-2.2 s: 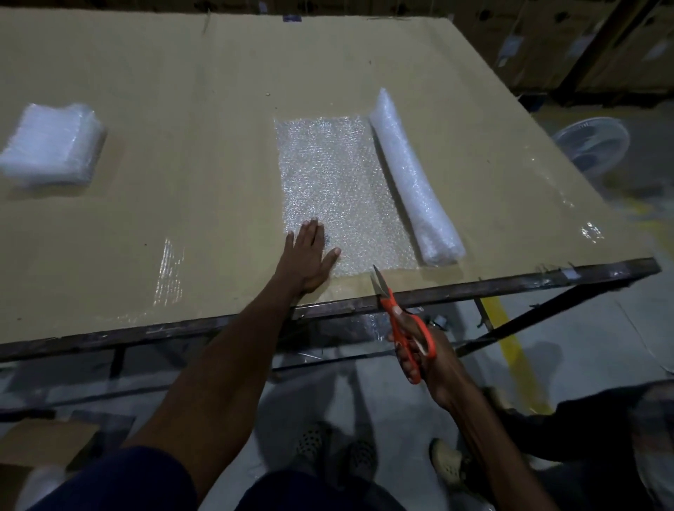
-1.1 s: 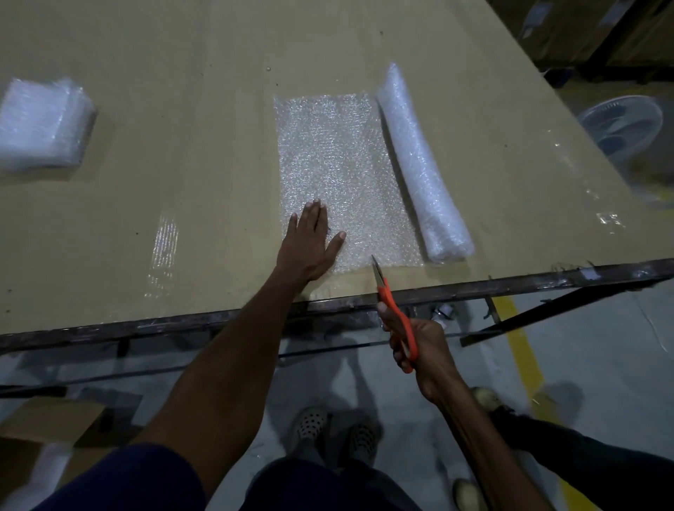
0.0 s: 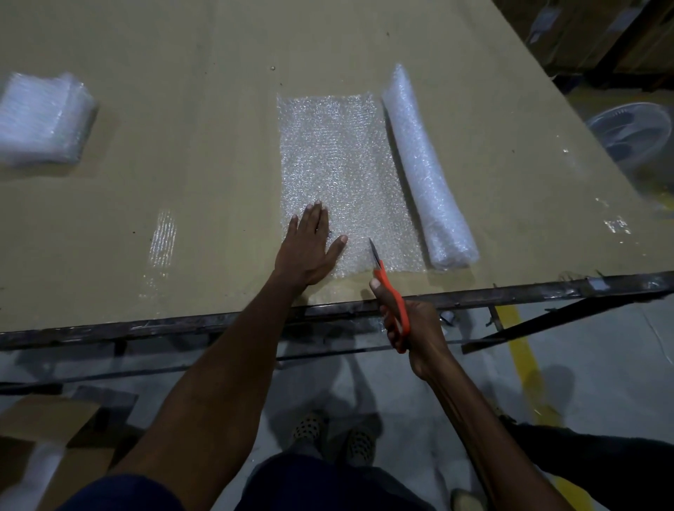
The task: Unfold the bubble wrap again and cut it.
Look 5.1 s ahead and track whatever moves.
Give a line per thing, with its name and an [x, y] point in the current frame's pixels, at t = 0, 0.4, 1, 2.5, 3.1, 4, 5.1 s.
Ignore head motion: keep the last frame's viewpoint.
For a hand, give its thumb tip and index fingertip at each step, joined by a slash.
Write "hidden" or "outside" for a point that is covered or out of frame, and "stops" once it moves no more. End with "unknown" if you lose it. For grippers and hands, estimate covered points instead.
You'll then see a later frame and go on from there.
orange-handled scissors: [388, 287] [381, 272] [382, 279] [379, 260] [378, 253] [377, 241] [377, 236]
left hand: [341, 237]/[322, 210] [341, 238]/[320, 209] [343, 242]/[320, 210] [343, 243]/[321, 211] [343, 242]/[321, 210] [336, 225]/[313, 196] [330, 209]/[313, 184]
right hand: [371, 283]/[380, 309] [365, 270]/[376, 298] [365, 273]/[376, 304] [361, 253]/[371, 283] [361, 251]/[376, 283] [359, 237]/[374, 266] [358, 235]/[373, 263]

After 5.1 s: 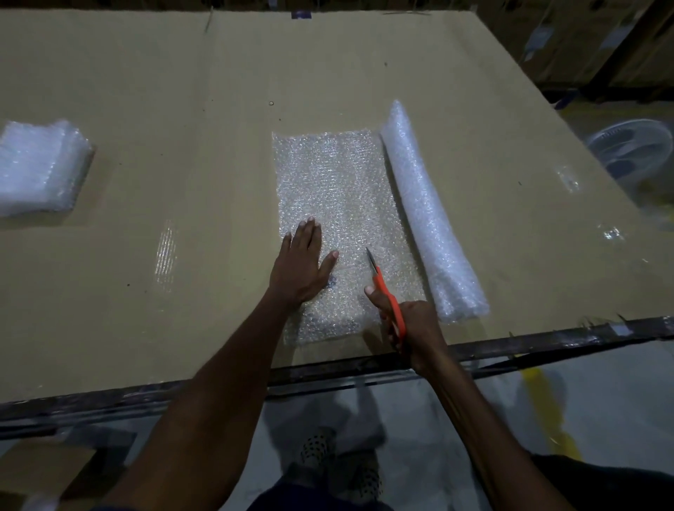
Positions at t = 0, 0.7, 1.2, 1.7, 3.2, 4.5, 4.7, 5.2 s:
orange-handled scissors: [384, 290] [377, 276] [373, 271] [373, 267] [375, 253] [365, 240] [363, 234] [363, 231]
left hand: [333, 253]/[315, 225] [333, 253]/[315, 226] [333, 254]/[314, 225] [333, 249]/[313, 217] [328, 233]/[310, 207] [329, 216]/[313, 191] stops
right hand: [365, 290]/[381, 319] [358, 270]/[376, 304] [355, 270]/[376, 301] [355, 267]/[375, 298] [355, 248]/[370, 280] [350, 241]/[367, 272] [348, 237]/[366, 266] [348, 234]/[367, 263]

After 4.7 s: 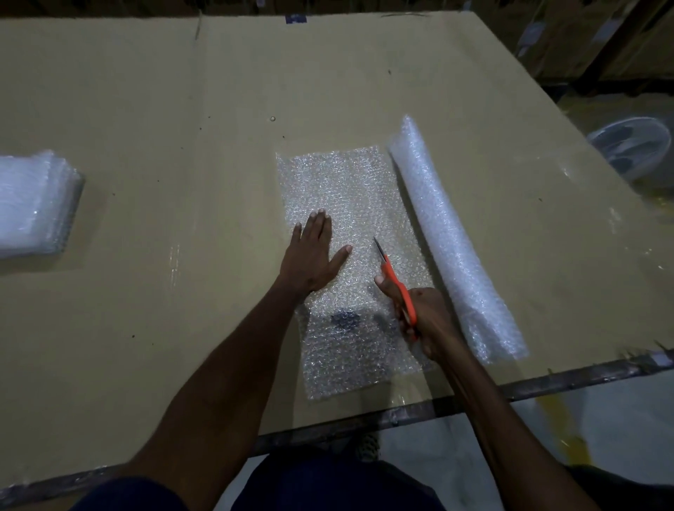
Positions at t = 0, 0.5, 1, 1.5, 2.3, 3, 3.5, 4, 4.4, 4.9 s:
orange-handled scissors: [393, 275] [392, 270] [389, 261] [387, 254] [380, 238] [377, 230] [372, 220] [368, 213] [366, 208] [364, 208]
left hand: [347, 247]/[325, 219] [347, 247]/[325, 217] [347, 248]/[326, 219] [345, 233]/[324, 204] [345, 232]/[321, 204] [344, 226]/[318, 195] [342, 215]/[317, 190] [341, 217]/[317, 191] [340, 215]/[314, 187] [331, 199]/[307, 176]
right hand: [376, 278]/[397, 310] [375, 274]/[398, 306] [372, 259]/[390, 292] [371, 255]/[387, 287] [362, 237]/[377, 269] [360, 229]/[378, 262] [356, 219]/[371, 251] [351, 213]/[365, 244] [350, 208]/[364, 235] [349, 208]/[363, 238]

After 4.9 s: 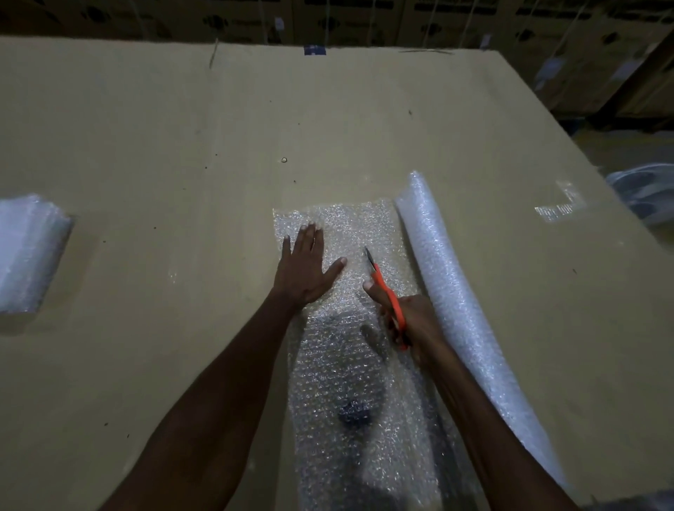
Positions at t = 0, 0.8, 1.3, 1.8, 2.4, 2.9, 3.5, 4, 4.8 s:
orange-handled scissors: [382, 284] [378, 282] [375, 270] [372, 266] [367, 258] [364, 254] [362, 247] [361, 243] [359, 236]
left hand: [343, 259]/[317, 228] [341, 260]/[316, 228] [340, 261]/[314, 230] [338, 262]/[312, 231] [337, 252]/[314, 221] stops
right hand: [365, 284]/[379, 317] [361, 285]/[375, 316] [354, 270]/[370, 305] [354, 269]/[374, 301] [348, 258]/[364, 290] [347, 255]/[367, 284] [344, 246]/[359, 278] [345, 242]/[359, 275] [344, 235]/[357, 266]

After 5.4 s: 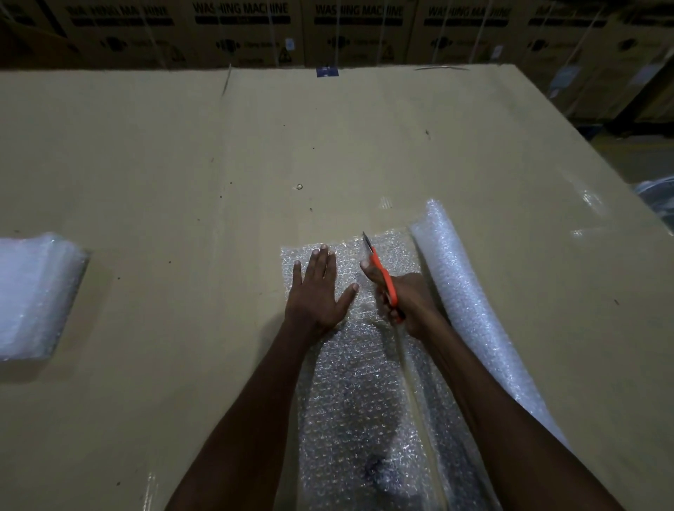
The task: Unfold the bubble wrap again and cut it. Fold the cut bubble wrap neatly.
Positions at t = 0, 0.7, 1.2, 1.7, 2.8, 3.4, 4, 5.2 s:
orange-handled scissors: [380, 268] [376, 277] [390, 300] [392, 308] [395, 315] stops
bubble wrap sheet: [350, 375] [333, 383] [336, 403] [329, 407] [205, 389] [179, 419] [162, 444] [215, 300]
left hand: [353, 285]/[329, 253] [334, 287]/[312, 256] [342, 359]/[323, 333] [343, 402]/[313, 357] [182, 433]/[186, 380] [180, 509]/[188, 475] outside [168, 268]/[148, 238]
right hand: [362, 263]/[377, 296] [365, 289]/[375, 303] [394, 323]/[402, 337] [402, 341]/[408, 336] [214, 428]/[245, 367] outside outside [237, 249]/[253, 241]

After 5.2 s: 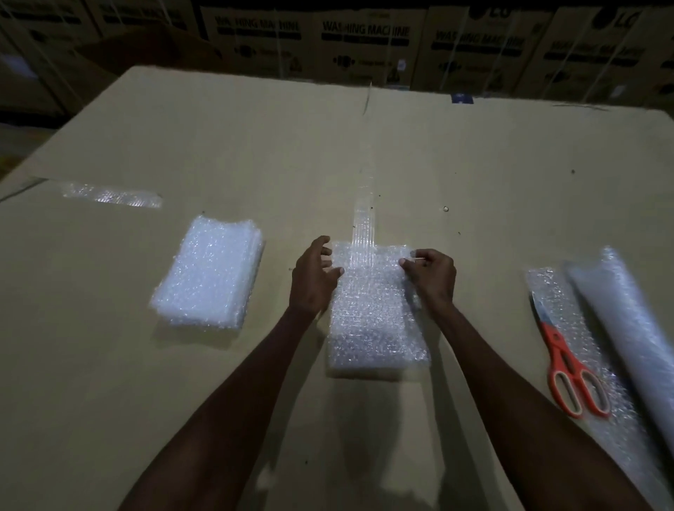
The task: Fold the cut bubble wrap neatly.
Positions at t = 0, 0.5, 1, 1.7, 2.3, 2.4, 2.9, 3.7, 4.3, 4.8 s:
bubble wrap sheet: [375, 306] [373, 305] [373, 304] [376, 308] [384, 343] [384, 349] [382, 322] [377, 312] [383, 322] [386, 323]
left hand: [342, 269]/[328, 238] [338, 277]/[344, 266] [351, 289]/[347, 270] [364, 367]/[362, 348] [371, 383]/[372, 368] [372, 381]/[370, 369] [357, 318]/[342, 275] [357, 311]/[359, 284] [371, 335]/[352, 330] [373, 332]/[363, 314]
right hand: [400, 261]/[412, 256] [382, 268]/[397, 249] [371, 283]/[388, 255] [386, 365]/[391, 348] [411, 381]/[405, 371] [417, 381]/[414, 370] [402, 301]/[400, 293] [385, 312]/[392, 299] [406, 334]/[386, 294] [413, 307]/[419, 314]

